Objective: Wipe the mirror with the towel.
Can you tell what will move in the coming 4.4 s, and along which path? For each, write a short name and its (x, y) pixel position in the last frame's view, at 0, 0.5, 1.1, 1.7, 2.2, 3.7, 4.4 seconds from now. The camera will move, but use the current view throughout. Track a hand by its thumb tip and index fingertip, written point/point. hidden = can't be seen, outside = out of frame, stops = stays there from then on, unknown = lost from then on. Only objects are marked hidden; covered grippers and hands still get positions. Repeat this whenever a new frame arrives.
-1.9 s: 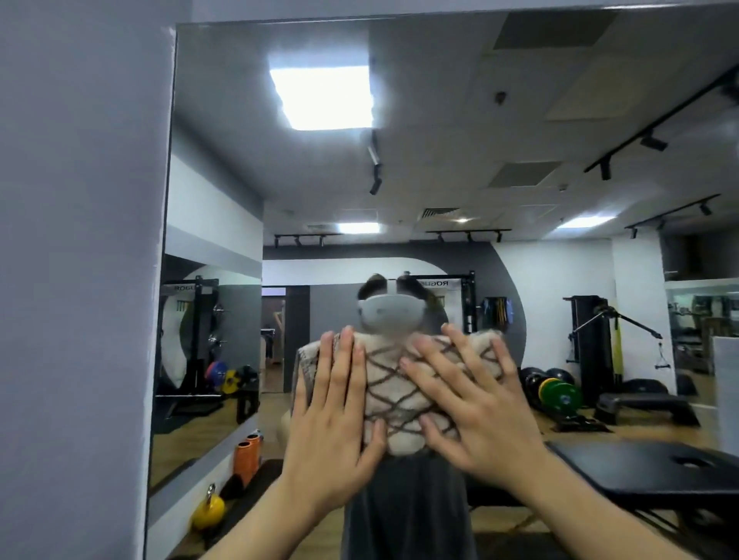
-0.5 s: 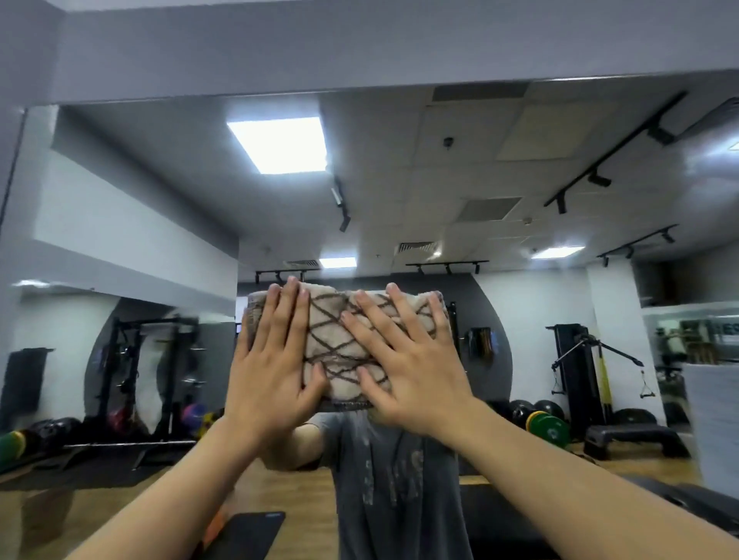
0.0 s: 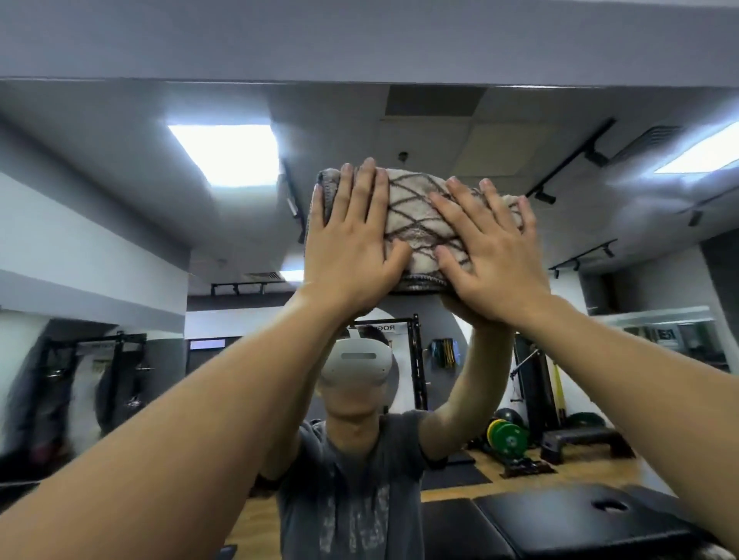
beige towel with dark diamond pattern: (416, 229) (541, 480) (562, 232) (703, 321) outside outside outside
left hand: (398, 238)/(377, 173) (521, 509)/(491, 418) (553, 241)/(528, 178) (696, 346)/(671, 274) outside outside outside
right hand: (439, 247)/(439, 193) (566, 511)/(553, 433) (591, 251)/(581, 198) (735, 350)/(723, 292) outside outside outside

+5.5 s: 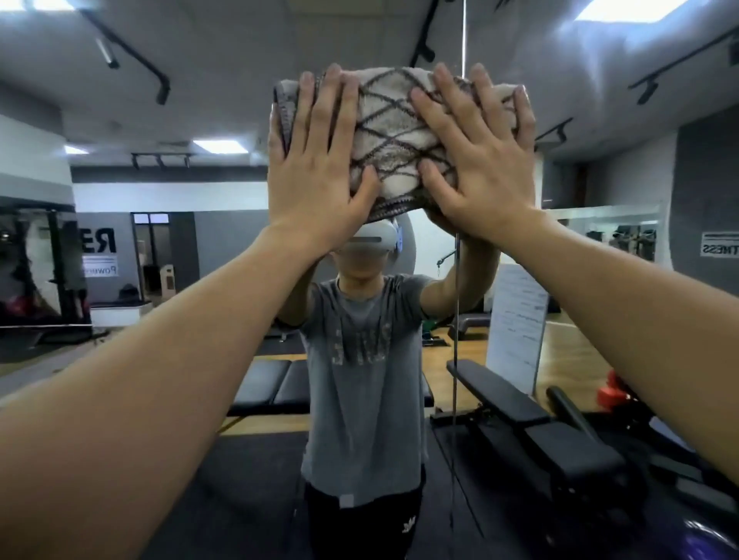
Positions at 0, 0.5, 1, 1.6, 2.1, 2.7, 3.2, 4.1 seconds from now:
beige towel with dark diamond pattern: (394, 141) (367, 413) (235, 305) (316, 418) (181, 256) (147, 389) (117, 305) (1, 499)
left hand: (370, 180)/(342, 98) (344, 444)/(315, 378) (225, 306)/(175, 234) (280, 455)/(269, 387) (154, 273)/(126, 197) (122, 420)/(93, 353) (95, 311)/(57, 228) outside
right hand: (423, 173)/(425, 102) (399, 438)/(390, 382) (270, 319)/(271, 253) (338, 459)/(336, 404) (209, 283)/(206, 215) (181, 417)/(168, 357) (142, 312)/(140, 240) (44, 517)/(20, 458)

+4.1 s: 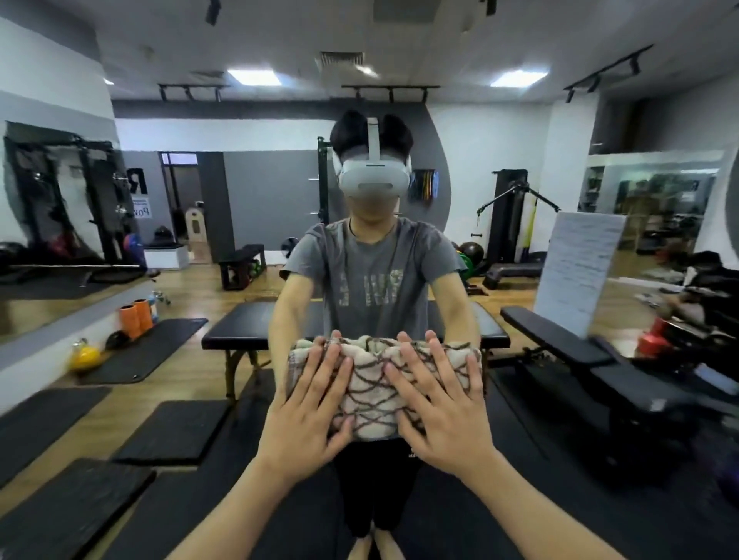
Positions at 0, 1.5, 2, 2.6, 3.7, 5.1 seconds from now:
beige towel with dark diamond pattern: (376, 389) (20, 159) (56, 313) outside outside outside
left hand: (349, 412)/(345, 352) outside (48, 312)/(25, 255) outside outside outside
right hand: (401, 405)/(390, 357) (42, 155)/(27, 80) (83, 325)/(66, 274) outside outside outside

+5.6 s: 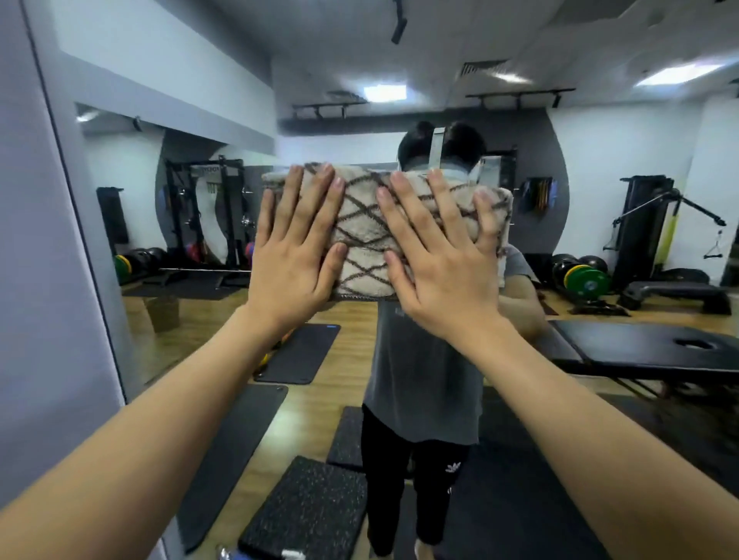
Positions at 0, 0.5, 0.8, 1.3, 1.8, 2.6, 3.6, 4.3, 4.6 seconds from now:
beige towel with dark diamond pattern: (372, 234) (308, 384) (257, 297) (187, 258) (206, 422) (274, 318) (213, 397) outside (440, 453)
left hand: (339, 237)/(331, 180) (286, 390)/(279, 343) (235, 298)/(227, 249) (161, 267)/(146, 217) (185, 434)/(177, 388) (251, 323)/(239, 271) (192, 399)/(172, 357) outside/(343, 523) (417, 451)/(410, 405)
right hand: (397, 245)/(397, 186) (330, 396)/(323, 350) (276, 310)/(271, 259) (209, 282)/(199, 231) (233, 442)/(218, 404) (303, 331)/(297, 282) (239, 414)/(229, 380) outside/(382, 547) (466, 476)/(457, 438)

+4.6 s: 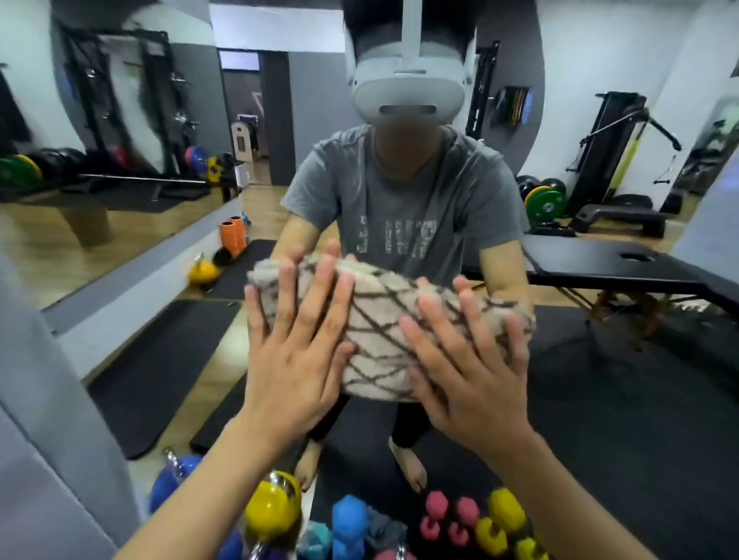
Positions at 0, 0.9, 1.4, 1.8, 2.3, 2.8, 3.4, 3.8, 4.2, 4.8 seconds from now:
beige towel with dark diamond pattern: (381, 333) (451, 461) outside (670, 447) outside outside outside outside outside outside
left hand: (350, 332)/(341, 269) (433, 456)/(428, 415) (730, 174)/outside (630, 450)/(647, 410) outside outside outside outside outside outside
right hand: (414, 361)/(405, 313) (481, 464)/(475, 428) outside (684, 459)/(701, 426) outside outside outside outside outside outside

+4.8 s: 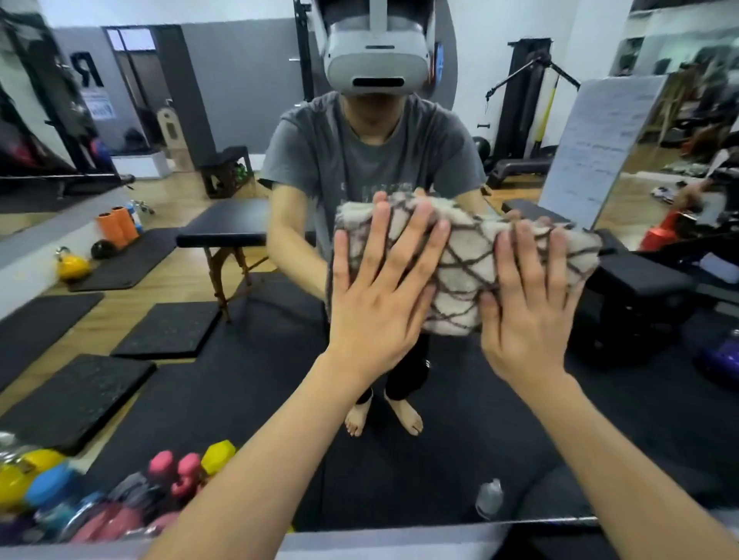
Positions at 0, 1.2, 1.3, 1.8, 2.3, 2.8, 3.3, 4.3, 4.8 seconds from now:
beige towel with dark diamond pattern: (462, 268) (674, 374) (712, 345) (623, 394) (584, 412) (546, 320) (487, 415) (314, 311) (310, 452)
left hand: (425, 276)/(431, 218) (636, 388)/(655, 348) (664, 347)/(695, 300) (584, 403)/(613, 370) (543, 409)/(552, 378) (512, 334)/(530, 287) (465, 424)/(472, 392) (283, 334)/(269, 287) (289, 469)/(280, 444)
right hand: (488, 284)/(509, 234) (700, 376)/(705, 345) outside/(737, 301) (638, 405)/(655, 378) (610, 405)/(619, 374) (563, 339)/(581, 294) (497, 428)/(505, 394) (338, 328)/(330, 287) (318, 467)/(311, 444)

